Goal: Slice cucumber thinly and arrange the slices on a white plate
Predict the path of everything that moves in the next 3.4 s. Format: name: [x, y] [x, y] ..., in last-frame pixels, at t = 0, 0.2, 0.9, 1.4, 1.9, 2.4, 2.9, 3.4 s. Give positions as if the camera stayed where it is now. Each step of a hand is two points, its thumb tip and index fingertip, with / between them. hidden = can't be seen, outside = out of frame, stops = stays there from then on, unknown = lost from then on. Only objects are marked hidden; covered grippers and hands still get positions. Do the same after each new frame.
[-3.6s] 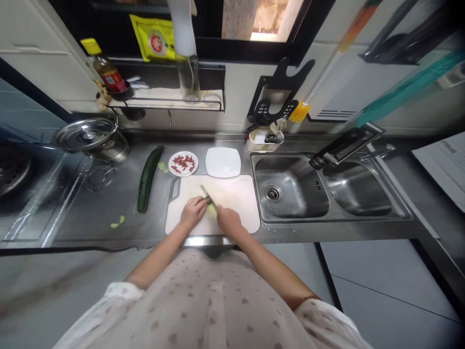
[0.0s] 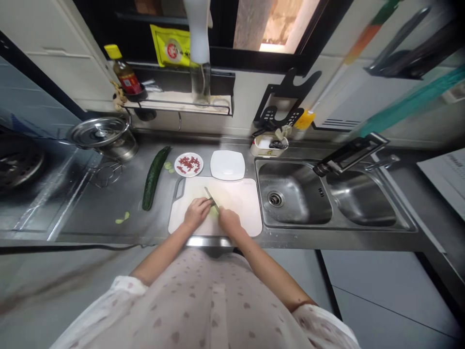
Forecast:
kitchen knife with black handle: [214, 202] [214, 201] [215, 205] [214, 202] [217, 206] [224, 212] [232, 208] [227, 207]
thin round cucumber slice: hidden hidden hidden hidden hidden [219, 207] [223, 201] [204, 190]
right hand: [223, 214]/[219, 213] [222, 213]/[219, 212] [225, 217]/[221, 216] [223, 214]/[219, 213] [226, 219]/[222, 217] [235, 222]/[231, 219] [240, 212]/[236, 205] [239, 213]/[236, 208]

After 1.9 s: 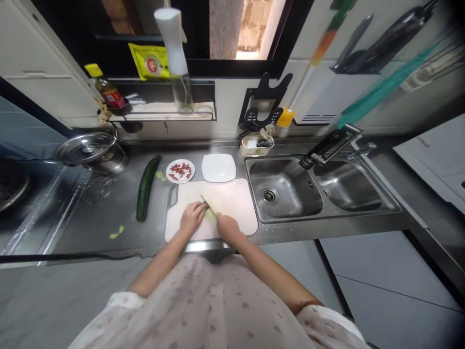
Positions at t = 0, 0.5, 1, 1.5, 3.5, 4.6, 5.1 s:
kitchen knife with black handle: [211, 208] [219, 214] [226, 209] [221, 209] [225, 207] [225, 205] [218, 205]
thin round cucumber slice: hidden [214, 210] [216, 203] [198, 194] [183, 188] stops
small pale green cucumber scraps: [117, 233] [117, 233] [117, 233] [117, 233] [111, 233] [162, 181] [162, 181]
left hand: [204, 209]/[207, 204] [204, 208]/[203, 200] [212, 201]/[211, 194] [196, 194]/[194, 194] [120, 230]/[115, 231] [187, 193]/[187, 192] [204, 208]/[205, 203]
right hand: [222, 221]/[218, 219] [230, 222]/[227, 220] [234, 212]/[230, 206] [233, 213]/[230, 208] [235, 212]/[233, 207] [236, 211]/[234, 210] [226, 215]/[226, 217]

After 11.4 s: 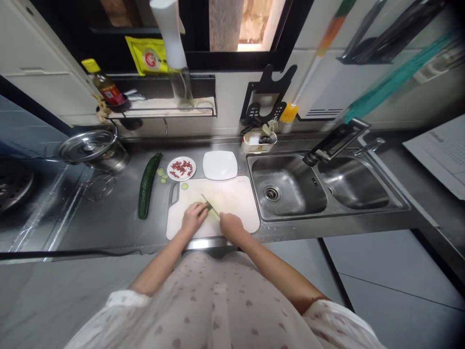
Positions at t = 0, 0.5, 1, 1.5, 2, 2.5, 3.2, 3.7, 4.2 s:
kitchen knife with black handle: [214, 208] [212, 207] [213, 209] [209, 204] [210, 205] [220, 217] [223, 214] [230, 208] [231, 211]
left hand: [206, 210]/[209, 205] [206, 209]/[209, 205] [206, 210]/[209, 205] [206, 210]/[209, 205] [206, 209]/[209, 205] [206, 210]/[207, 204] [206, 209]/[206, 203] [213, 203]/[211, 196] [216, 204]/[216, 201]
right hand: [224, 220]/[221, 220] [223, 218]/[220, 219] [224, 221]/[220, 221] [219, 216]/[216, 216] [220, 216]/[217, 216] [232, 231]/[229, 229] [237, 224]/[233, 223] [241, 211]/[238, 205] [242, 213]/[239, 207]

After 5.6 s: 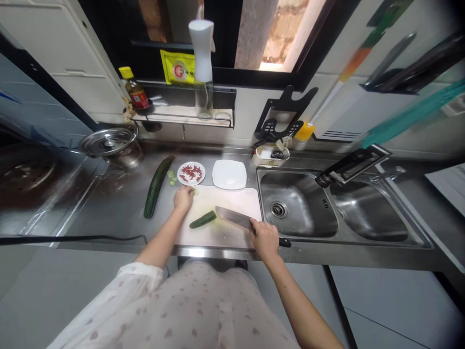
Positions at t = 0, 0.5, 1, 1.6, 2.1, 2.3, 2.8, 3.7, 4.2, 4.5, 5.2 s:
kitchen knife with black handle: [240, 219] [239, 216] [230, 212] [219, 214] [218, 215] [219, 218] [224, 224] [221, 222] [215, 213] [215, 213] [217, 217]
left hand: [192, 192]/[194, 190] [192, 195]/[193, 192] [206, 215]/[207, 213] [211, 217]/[214, 214] stops
right hand: [252, 229]/[251, 221] [249, 225]/[247, 222] [234, 223]/[233, 225] [225, 225]/[226, 228] [225, 227]/[225, 229] [227, 230]/[227, 232] [232, 236]/[230, 238] [230, 234]/[228, 236] [224, 225]/[222, 226] [224, 226]/[222, 227] [226, 230]/[224, 231]

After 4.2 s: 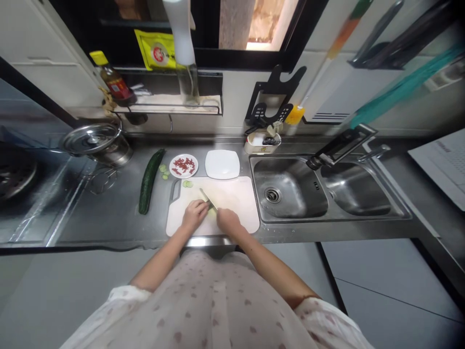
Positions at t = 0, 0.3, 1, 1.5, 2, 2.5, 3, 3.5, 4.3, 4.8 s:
kitchen knife with black handle: [211, 203] [211, 203] [213, 206] [215, 209] [214, 209] [211, 203] [215, 210] [209, 201] [219, 216] [224, 221]
right hand: [220, 214]/[219, 215] [220, 215]/[219, 216] [223, 218]/[221, 219] [224, 221]/[222, 221] [224, 221]/[222, 222] [220, 215]/[218, 216] [225, 223]/[223, 224] [218, 212]/[216, 213] [230, 230]/[227, 229] [233, 236]/[232, 235]

